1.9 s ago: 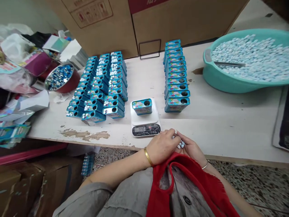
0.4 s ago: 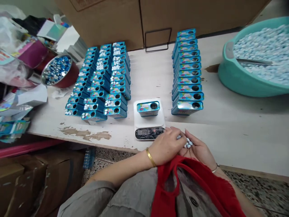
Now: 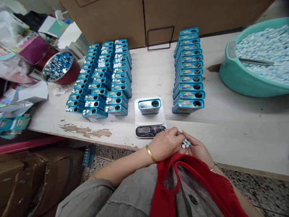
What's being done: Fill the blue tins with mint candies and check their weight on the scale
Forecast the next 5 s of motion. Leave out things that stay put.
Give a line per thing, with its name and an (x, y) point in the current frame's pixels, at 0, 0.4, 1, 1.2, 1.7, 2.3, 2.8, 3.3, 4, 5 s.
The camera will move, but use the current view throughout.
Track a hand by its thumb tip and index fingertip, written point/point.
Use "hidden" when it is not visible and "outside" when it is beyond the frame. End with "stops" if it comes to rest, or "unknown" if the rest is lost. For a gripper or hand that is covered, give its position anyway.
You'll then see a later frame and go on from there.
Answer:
blue mint tin: (149, 106) (149, 106) (149, 106) (149, 106) (149, 106) (149, 106) (149, 106) (150, 105) (150, 104) (188, 113)
handful of mint candies: (186, 143) (183, 132) (184, 128) (190, 142) (186, 143) (185, 141) (187, 141) (186, 140) (187, 137) (181, 133)
left hand: (181, 142)/(180, 140) (176, 130)/(178, 131) (176, 123)/(178, 116) (185, 140)/(184, 138) (177, 134)/(178, 133) (155, 103)/(157, 103) (132, 95)/(132, 96) (153, 104)/(152, 100) (157, 109)/(156, 98) (116, 111)/(117, 111)
right hand: (180, 134)/(177, 132) (179, 122)/(177, 119) (183, 116)/(176, 112) (185, 128)/(177, 125) (180, 134)/(178, 130) (179, 131)/(172, 127) (182, 132)/(176, 127) (181, 130)/(177, 129) (183, 128)/(179, 127) (176, 125)/(174, 126)

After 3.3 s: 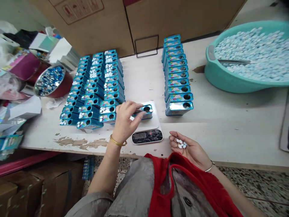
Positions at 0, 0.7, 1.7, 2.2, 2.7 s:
blue mint tin: (143, 112) (143, 111) (180, 116) stops
blue mint tin: (108, 118) (108, 118) (108, 118) (143, 110) (152, 49)
handful of mint candies: (182, 144) (182, 141) (176, 137) (175, 144) hidden
left hand: (144, 112)/(143, 108) (149, 116)/(147, 106) (110, 121)/(111, 121) (146, 113)/(144, 111) (175, 150)/(174, 146)
right hand: (175, 134)/(172, 133) (177, 131)/(173, 132) (170, 129)/(169, 131) (172, 137)/(170, 139) (173, 136)/(167, 139)

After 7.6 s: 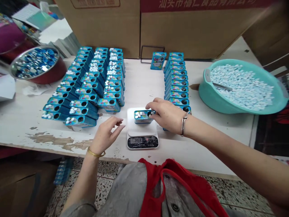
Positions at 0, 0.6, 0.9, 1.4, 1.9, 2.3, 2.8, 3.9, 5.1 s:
handful of mint candies: hidden hidden hidden hidden hidden hidden hidden (172, 102) (209, 127)
left hand: (124, 126)/(123, 123) (142, 128)/(142, 113) (151, 125)/(154, 112) (117, 122)/(116, 116) (117, 134)/(117, 130) (117, 135)/(117, 130) (117, 134)/(117, 130) (140, 131)/(134, 113) (111, 109)/(110, 108)
right hand: (153, 114)/(145, 111) (231, 92)/(238, 92) (218, 94)/(233, 99) unknown

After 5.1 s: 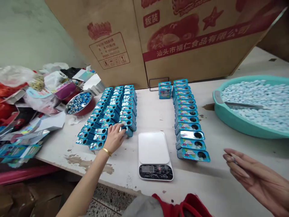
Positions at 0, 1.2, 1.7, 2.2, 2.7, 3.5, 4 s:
blue mint tin: (124, 130) (155, 144) stops
handful of mint candies: (234, 160) (186, 167) (163, 139) (167, 140) (171, 142) (209, 135) hidden
left hand: (126, 135)/(125, 134) (132, 156)/(132, 155) (136, 155)/(136, 154) (136, 155)/(136, 154) (133, 155)/(133, 154) (133, 152)/(133, 151) (152, 141)/(151, 133)
right hand: (233, 159)/(227, 151) (177, 170)/(178, 170) (160, 143)/(158, 144) (160, 139)/(157, 142) (167, 144)/(167, 147) (203, 132)/(201, 130) (233, 170)/(237, 172)

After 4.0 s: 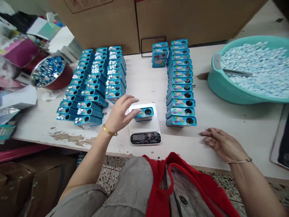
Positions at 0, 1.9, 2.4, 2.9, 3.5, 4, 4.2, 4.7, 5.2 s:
blue mint tin: (115, 96) (141, 108) (141, 112) (141, 112) (139, 113) (140, 112) (140, 112) (142, 112) (158, 66)
handful of mint candies: hidden hidden hidden hidden hidden (169, 106) (190, 130) (188, 151) (185, 152)
left hand: (141, 110)/(140, 102) (141, 110)/(138, 110) (130, 107)/(127, 99) (122, 119)/(122, 111) (129, 119)/(131, 111) (127, 117)/(127, 110) (126, 116)/(126, 109) (136, 118)/(137, 109) (130, 111)/(129, 101)
right hand: (209, 130)/(211, 131) (229, 80)/(236, 82) unknown

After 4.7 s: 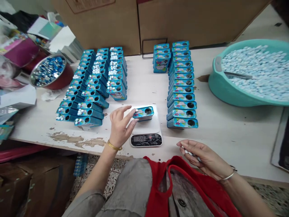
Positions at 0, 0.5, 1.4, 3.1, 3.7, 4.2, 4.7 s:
blue mint tin: (144, 113) (159, 68) stops
blue mint tin: (116, 92) (116, 92) (116, 92) (114, 90) (145, 118) stops
handful of mint candies: (191, 154) (187, 154) (183, 155) hidden (191, 161) (182, 153) (168, 117)
left hand: (138, 120)/(138, 111) (132, 112)/(131, 103) (122, 114)/(121, 104) (122, 92)/(118, 89) (148, 120)/(146, 120) (118, 125)/(116, 122) (119, 128)/(119, 125)
right hand: (182, 143)/(178, 146) (179, 144)/(175, 147) (173, 144)/(170, 147) unknown

